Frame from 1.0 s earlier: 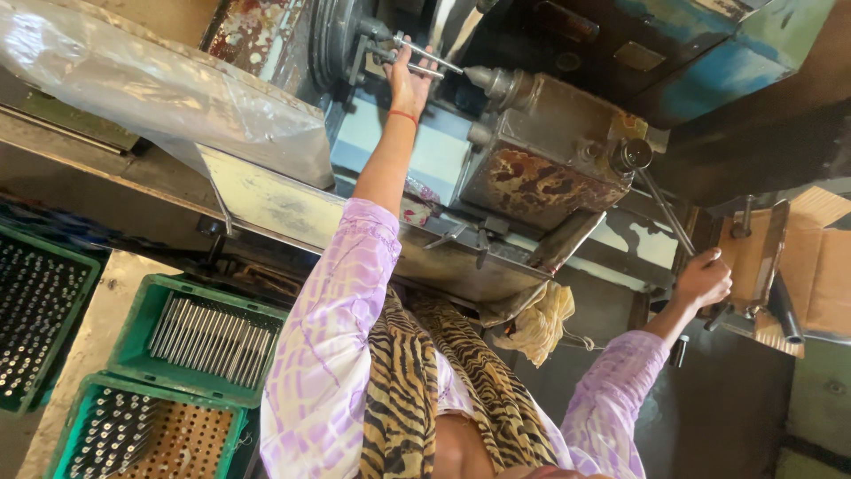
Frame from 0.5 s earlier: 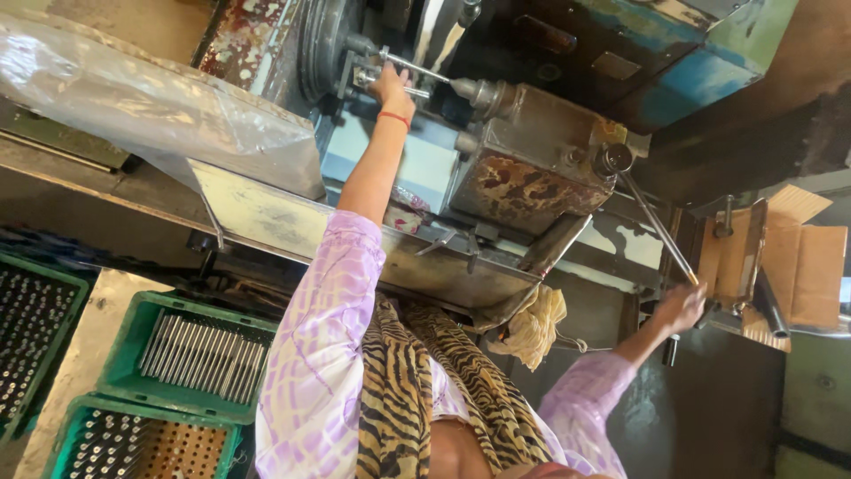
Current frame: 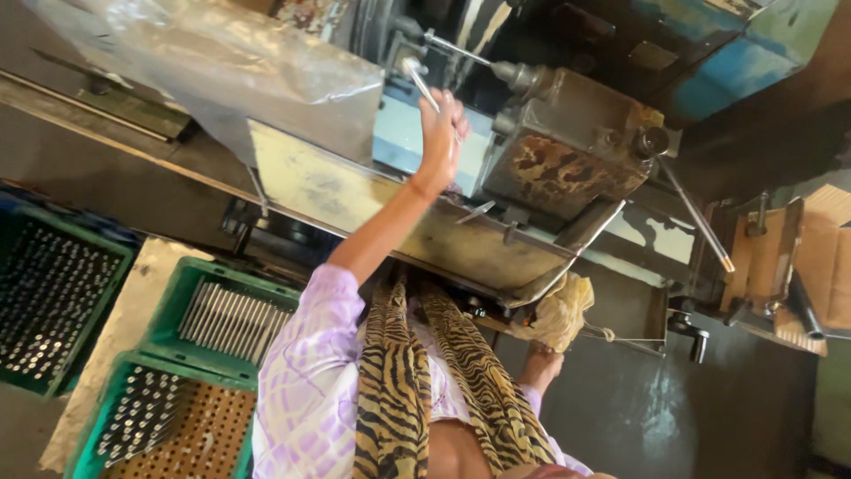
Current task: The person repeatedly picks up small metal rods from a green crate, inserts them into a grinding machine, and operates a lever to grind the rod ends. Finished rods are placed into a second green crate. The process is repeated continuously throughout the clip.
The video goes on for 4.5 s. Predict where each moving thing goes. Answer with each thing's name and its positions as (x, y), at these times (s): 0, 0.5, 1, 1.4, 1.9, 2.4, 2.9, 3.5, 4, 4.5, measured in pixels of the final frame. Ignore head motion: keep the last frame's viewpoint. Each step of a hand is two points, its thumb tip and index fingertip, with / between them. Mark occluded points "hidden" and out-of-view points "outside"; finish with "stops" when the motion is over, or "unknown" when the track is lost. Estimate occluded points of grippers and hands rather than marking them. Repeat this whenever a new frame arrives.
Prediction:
small steel rod: (427, 93) (334, 247) (251, 319) (223, 363) (224, 369) (249, 379) (219, 379) (237, 362) (199, 374) (133, 378)
small metal gauge: hidden hidden (450, 261) (246, 361) (264, 386) (309, 369) (511, 263) hidden hidden hidden
metal ring clamp with stem: (411, 67) (318, 248) (221, 316) (203, 362) (178, 380) (196, 380) (197, 352) (218, 362) (184, 376) (247, 349)
left hand: (448, 92)/(442, 101) (336, 251)/(331, 256) (203, 297)/(208, 279) (196, 343)/(191, 337) (160, 358)/(162, 351) (181, 353)/(181, 342) (207, 343)/(216, 337) (236, 343)/(234, 367) (186, 355)/(206, 364) (106, 368)/(109, 364)
right hand: (558, 338)/(548, 340) (522, 254)/(547, 249) (440, 262)/(443, 259) (234, 362)/(245, 361) (258, 387)/(264, 381) (326, 352)/(317, 373) (501, 248)/(503, 250) (262, 355)/(263, 365) (190, 371)/(194, 362) (268, 355)/(275, 343)

